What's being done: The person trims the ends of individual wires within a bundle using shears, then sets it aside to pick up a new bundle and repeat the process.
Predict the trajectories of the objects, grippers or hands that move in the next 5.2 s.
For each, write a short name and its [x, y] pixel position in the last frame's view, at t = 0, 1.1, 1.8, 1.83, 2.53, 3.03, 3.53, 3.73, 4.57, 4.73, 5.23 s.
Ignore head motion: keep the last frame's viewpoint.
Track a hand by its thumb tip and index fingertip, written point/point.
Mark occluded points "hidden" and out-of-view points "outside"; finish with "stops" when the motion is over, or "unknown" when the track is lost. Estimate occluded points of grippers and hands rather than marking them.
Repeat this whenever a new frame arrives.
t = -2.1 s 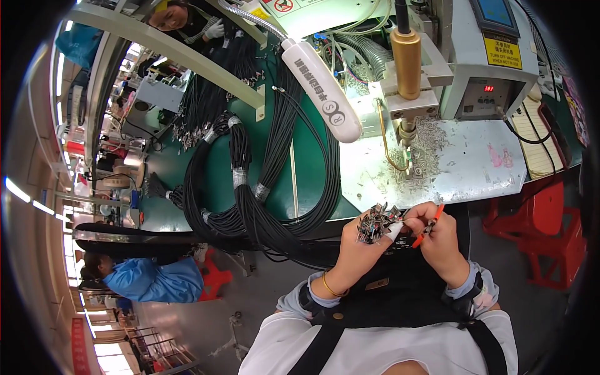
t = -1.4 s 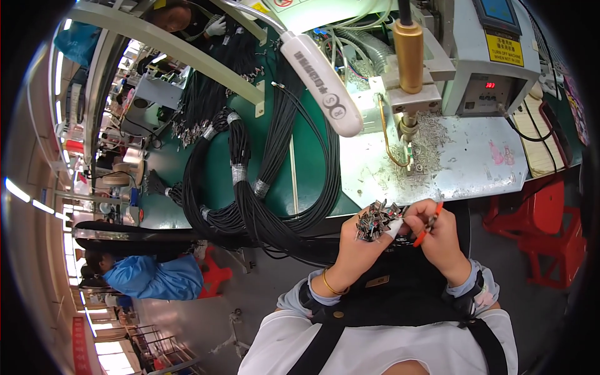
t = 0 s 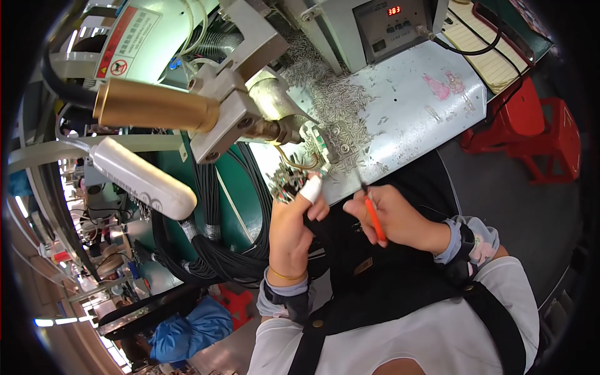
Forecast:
black cable bundle with metal connector ends: [289, 185] [287, 167] [303, 217] [300, 220] [289, 215] [292, 219] [302, 250] [297, 249] [297, 246] [296, 246] [279, 243]
orange-handled shears: [370, 208] [333, 136] [361, 183] [361, 184] [356, 200] [360, 237] [361, 225] [364, 221] [360, 243] [364, 233] [357, 225]
left hand: [315, 184]/[313, 175] [304, 162]/[305, 154] [342, 220]/[333, 207] [341, 220]/[331, 207] [318, 220]/[315, 209] [323, 226]/[320, 215] [330, 227]/[316, 222] [328, 227]/[315, 221] [332, 234]/[314, 227] [327, 231]/[313, 225] [319, 233]/[306, 225]
right hand: [346, 214]/[361, 225] [332, 142]/[343, 147] [338, 187]/[354, 192] [338, 189]/[354, 193] [342, 220]/[336, 213] [348, 216]/[332, 210] [346, 222]/[336, 215] [345, 221]/[335, 212] [345, 226]/[338, 220] [343, 223]/[336, 217] [344, 242]/[363, 223]

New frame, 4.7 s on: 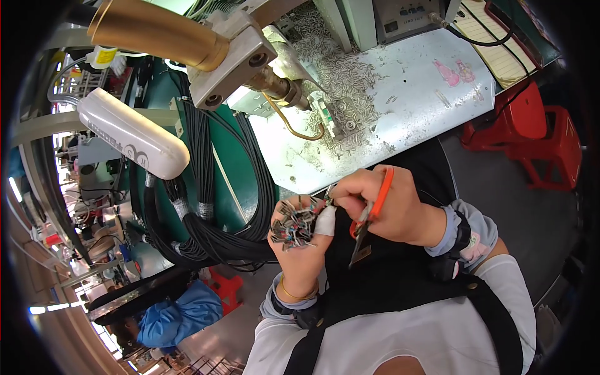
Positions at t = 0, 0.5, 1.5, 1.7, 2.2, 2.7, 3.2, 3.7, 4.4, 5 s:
black cable bundle with metal connector ends: [294, 226] [276, 222] [287, 141] [287, 141] [286, 142] [307, 189] [295, 190] [302, 205] [286, 203] [285, 148]
orange-handled shears: [368, 215] [360, 207] [343, 110] [341, 112] [343, 115] [362, 163] [366, 207] [359, 205] [364, 196] [376, 165]
left hand: [328, 212]/[314, 204] [320, 213]/[307, 203] [308, 132]/[309, 125] [305, 136]/[310, 127] [305, 140]/[310, 129] [336, 187]/[328, 179] [326, 197]/[317, 184] [331, 192]/[322, 186] [323, 195]/[310, 183] [312, 150]/[311, 142]
right hand: [346, 203]/[340, 195] [345, 224]/[366, 205] [336, 115]/[341, 122] [337, 117]/[347, 124] [337, 127]/[350, 132] [340, 169]/[351, 171] [343, 187]/[343, 181] [356, 185]/[344, 173] [350, 204]/[366, 190] [350, 164]/[361, 172]

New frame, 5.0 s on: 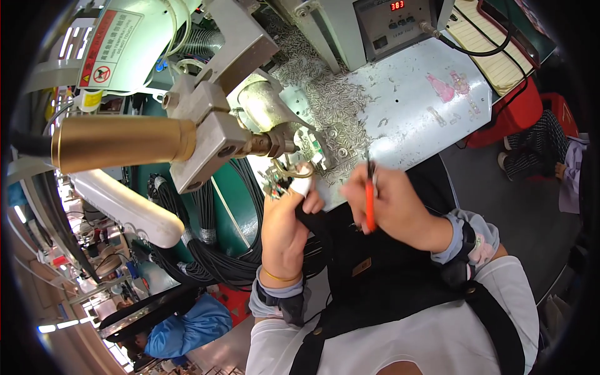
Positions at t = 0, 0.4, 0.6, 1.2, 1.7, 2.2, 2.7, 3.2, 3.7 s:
black cable bundle with metal connector ends: [279, 179] [280, 173] [282, 177] [280, 186] [311, 232] [305, 246] [291, 225] [293, 232] [284, 237]
orange-handled shears: [369, 191] [335, 134] [333, 137] [349, 148] [364, 197] [357, 194] [367, 240] [380, 216] [351, 223]
left hand: [306, 179]/[305, 170] [301, 164]/[302, 154] [299, 165]/[301, 155] [309, 182]/[308, 169] [343, 229]/[343, 213] [329, 226]/[320, 217] [323, 229]/[318, 217] [328, 224]/[319, 215] [319, 225]/[309, 216]
right hand: [343, 192]/[355, 198] [327, 144]/[333, 148] [328, 145]/[339, 150] [333, 160]/[340, 159] [343, 212]/[349, 206] [337, 220]/[350, 227] [351, 218]/[332, 211] [345, 222]/[348, 213] [343, 234]/[364, 221]

